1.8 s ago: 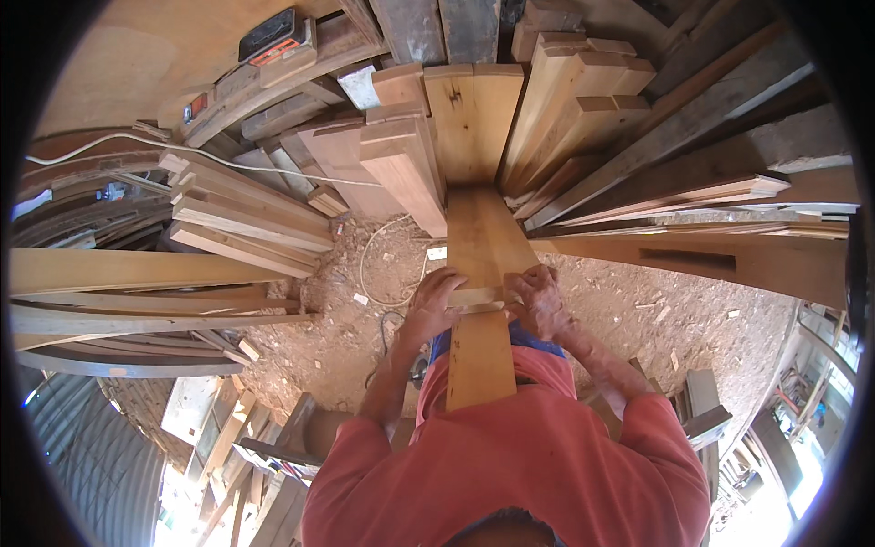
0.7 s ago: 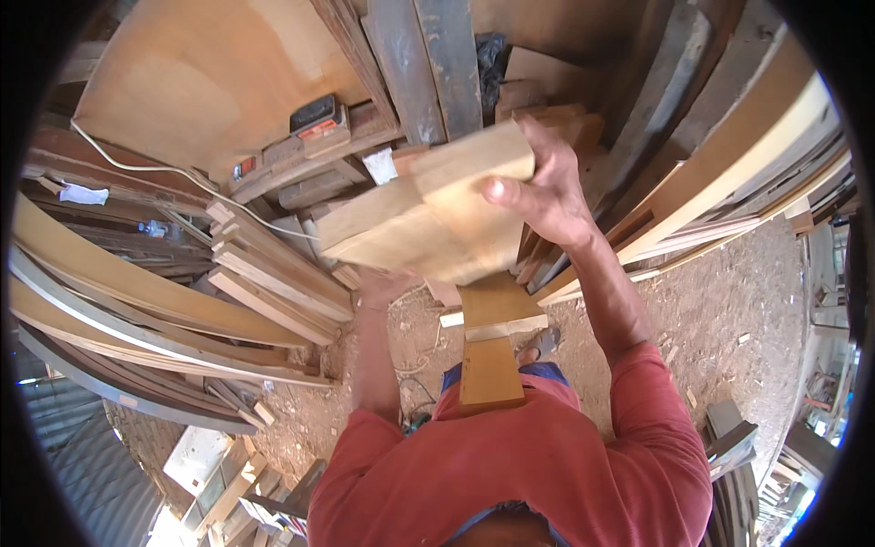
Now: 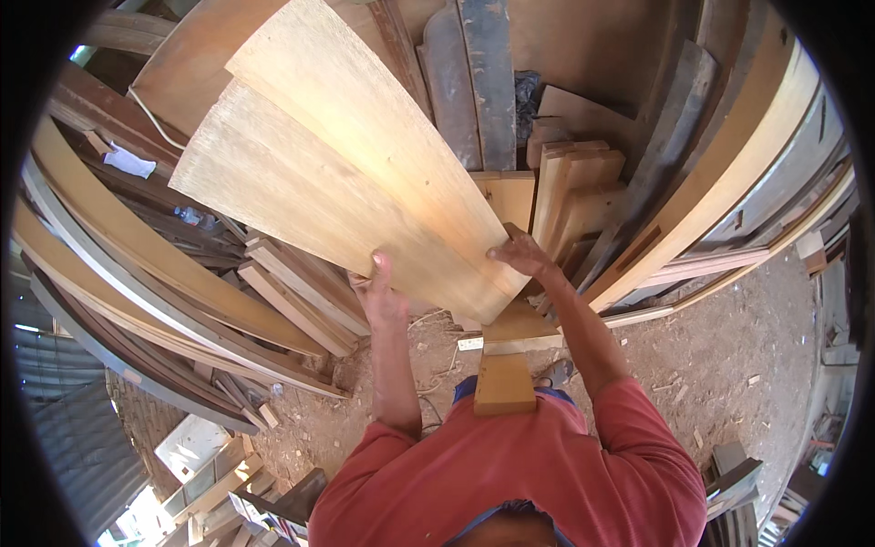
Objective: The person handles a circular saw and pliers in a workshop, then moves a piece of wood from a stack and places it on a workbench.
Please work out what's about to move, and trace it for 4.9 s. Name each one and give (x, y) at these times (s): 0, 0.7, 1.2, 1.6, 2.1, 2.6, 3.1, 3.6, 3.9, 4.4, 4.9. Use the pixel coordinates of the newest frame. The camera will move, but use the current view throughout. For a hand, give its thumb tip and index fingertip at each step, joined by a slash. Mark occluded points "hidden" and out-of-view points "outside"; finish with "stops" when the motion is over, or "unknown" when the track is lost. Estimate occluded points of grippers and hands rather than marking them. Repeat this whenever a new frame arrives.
wide pale glued wood panel: (376, 185) (377, 268) (418, 264) (407, 262) (385, 324) (361, 346) (367, 344) (390, 336) (397, 334) (399, 328) (398, 315)
left hand: (378, 256)/(358, 241) (286, 328)/(291, 283) (331, 297)/(335, 259) (318, 293)/(315, 259) (330, 306)/(327, 272) (325, 319)/(324, 290) (328, 317)/(328, 290) (324, 317)/(324, 290) (327, 318)/(326, 291) (310, 331)/(316, 299) (291, 343)/(296, 306)
right hand: (487, 256)/(500, 234) (460, 262)/(464, 218) (466, 308)/(453, 289) (586, 184)/(599, 159) (574, 208)/(572, 209) (572, 249)/(561, 249) (574, 257)/(564, 249) (562, 261)/(557, 259) (561, 266)/(553, 263) (566, 273)/(557, 257) (564, 281)/(573, 251)

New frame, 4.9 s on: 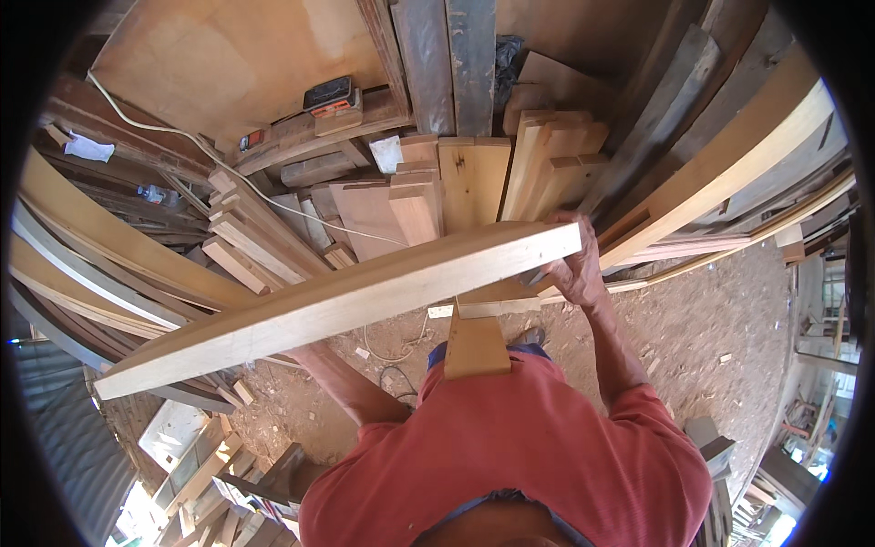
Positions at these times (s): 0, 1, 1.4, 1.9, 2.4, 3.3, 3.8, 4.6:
wide pale glued wood panel: (362, 294) (341, 269) (341, 265) (338, 264) (346, 262) (390, 286) (389, 304) (369, 335)
left hand: (255, 327)/(257, 286) (299, 313)/(286, 291) (305, 310)/(290, 289) (305, 310)/(289, 290) (280, 317)/(278, 293) (279, 324)/(279, 299) (277, 314)/(276, 309) (270, 326)/(272, 318)
right hand: (541, 259)/(551, 226) (541, 204)/(539, 212) (544, 208)/(537, 215) (542, 216)/(536, 219) (551, 207)/(549, 212) (599, 227)/(576, 189) (564, 222)/(555, 211) (528, 254)/(528, 242)

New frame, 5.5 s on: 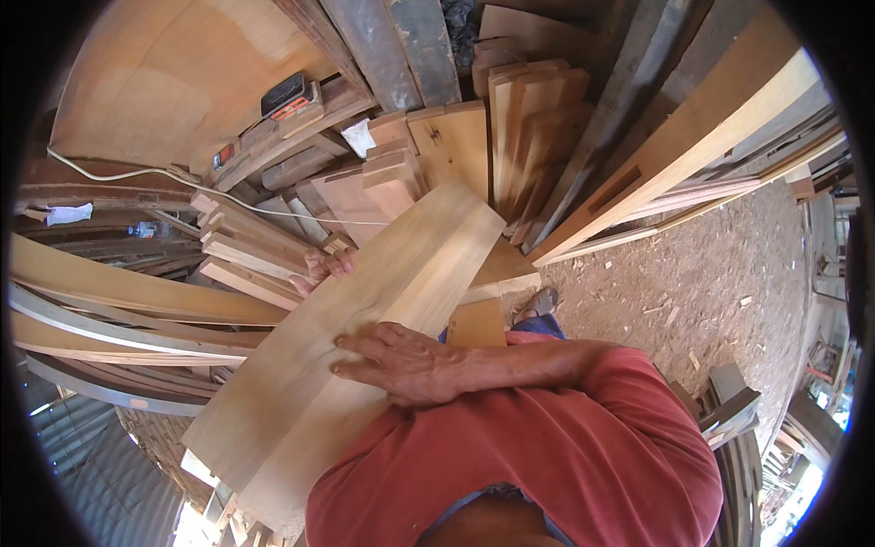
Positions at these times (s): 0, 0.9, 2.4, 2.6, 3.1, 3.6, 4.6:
wide pale glued wood panel: (358, 342) (390, 296) (486, 223) (490, 220) (485, 163) (462, 135) (427, 136)
left hand: (296, 293)/(303, 274) (391, 250)/(406, 242) (454, 256)/(452, 246) (432, 237)/(403, 222) (418, 197)/(403, 164) (407, 202)/(394, 169) (411, 203)/(397, 168)
right hand: (393, 399)/(339, 367) (430, 313)/(421, 276) (520, 276)/(526, 240) (523, 274)/(526, 239) (512, 202)/(520, 176) (510, 146)/(528, 116) (466, 149)/(468, 131)

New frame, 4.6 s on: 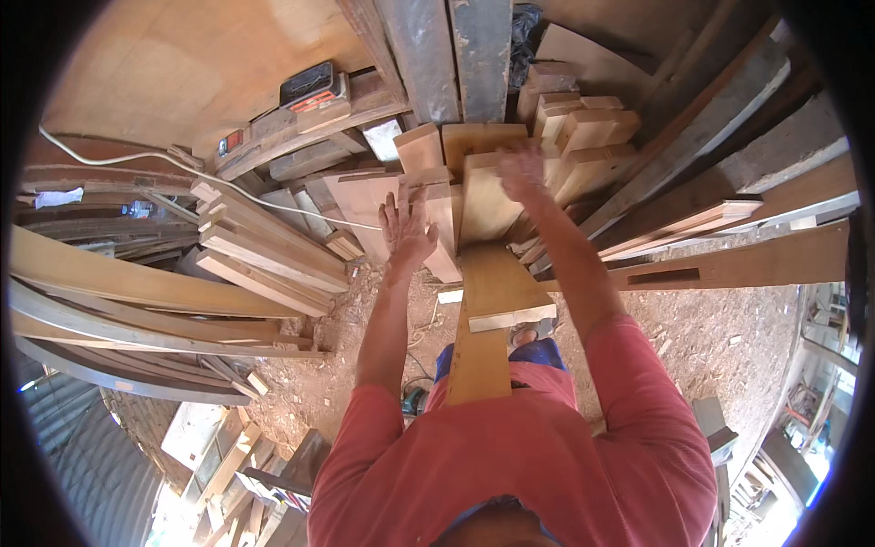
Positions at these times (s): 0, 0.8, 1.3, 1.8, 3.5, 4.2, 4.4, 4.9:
wide pale glued wood panel: (492, 196) (534, 173) stops
shorter wide wood panel: (500, 284) (500, 284) (489, 269) (481, 207) (547, 222) stops
narrow yellowish plank: (479, 354) (479, 354) (479, 354) (476, 337) (483, 173) stops
left hand: (432, 227)/(422, 188) (425, 234)/(403, 200) (458, 311)/(447, 279) (462, 361)/(458, 333) (449, 336)/(447, 340) (502, 377)/(503, 376) (530, 401)/(529, 400) (497, 427)/(491, 430)
right hand: (496, 175)/(501, 156) (521, 243)/(526, 224) (520, 279)/(519, 274) (508, 193)/(514, 175) (560, 324)/(561, 323) (586, 294)/(585, 291) (565, 292)/(566, 289) (534, 308)/(535, 305)

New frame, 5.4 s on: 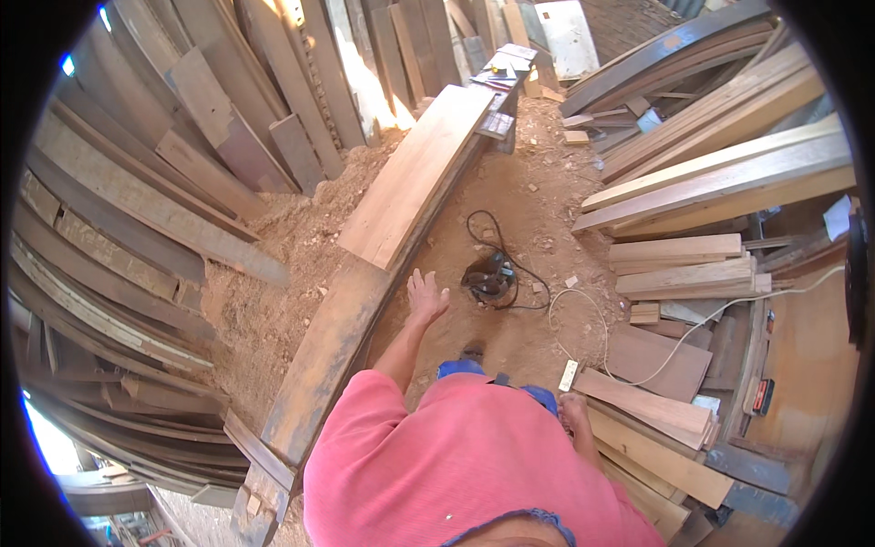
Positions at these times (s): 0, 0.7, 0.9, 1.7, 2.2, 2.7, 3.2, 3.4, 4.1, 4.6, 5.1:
wide pinkish wood board: (416, 174) (416, 174) (415, 169) (431, 178) (445, 172) (425, 121) (427, 121) (430, 122) (447, 182) (435, 169) (433, 164)
left hand: (446, 293)/(430, 273) (386, 264)/(358, 251) (373, 238)/(346, 228) (381, 222)/(381, 238) (395, 222)/(390, 225) (386, 200)/(385, 173) (385, 201)/(385, 174) (390, 204)/(387, 179) (400, 236)/(391, 240) (388, 218)/(376, 218) (396, 227)/(384, 203)
right hand: (562, 400)/(558, 405) (551, 311)/(551, 316) (513, 277)/(513, 283) (446, 182)/(451, 192) (449, 177)/(461, 186) (403, 155)/(417, 165) (405, 154)/(418, 165) (409, 155)/(421, 167) (462, 192)/(467, 213) (444, 196)/(456, 208) (485, 302)/(488, 314)

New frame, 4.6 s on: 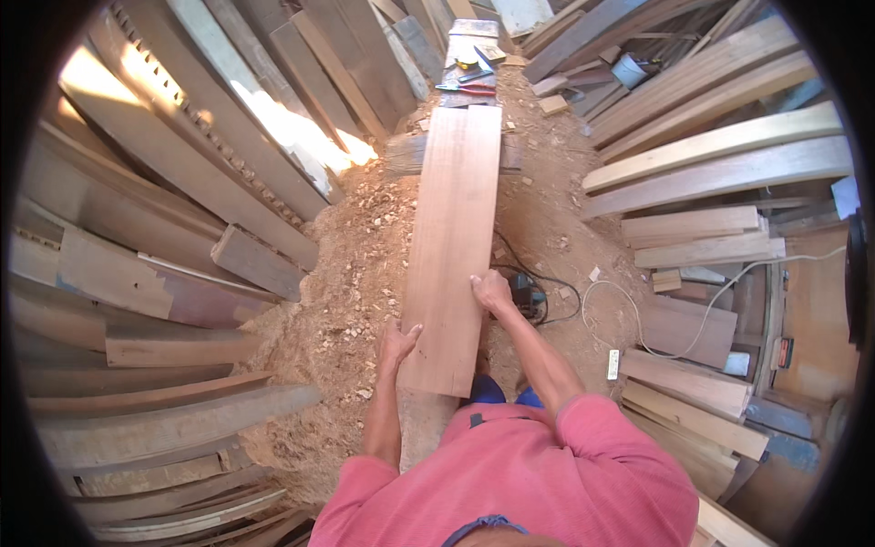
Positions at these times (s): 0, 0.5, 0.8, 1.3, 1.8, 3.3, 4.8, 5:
teal circular saw with black cord: (526, 297) (526, 297) (526, 297) (526, 297) (526, 297) (517, 297) (574, 259) (573, 260)
left hand: (418, 327)/(400, 325) (432, 335)/(405, 311) (467, 338)/(438, 309) (442, 340)/(419, 311) (452, 349)/(435, 317) (461, 349)/(444, 321) (456, 354)/(437, 329) (451, 359)/(434, 333)
right hand: (472, 275)/(486, 279) (543, 361)/(546, 367) (571, 370)/(572, 376) (589, 384)/(588, 387) (586, 341)/(586, 343) (532, 304)/(529, 300) (572, 291)/(577, 288) (531, 307)/(529, 301)

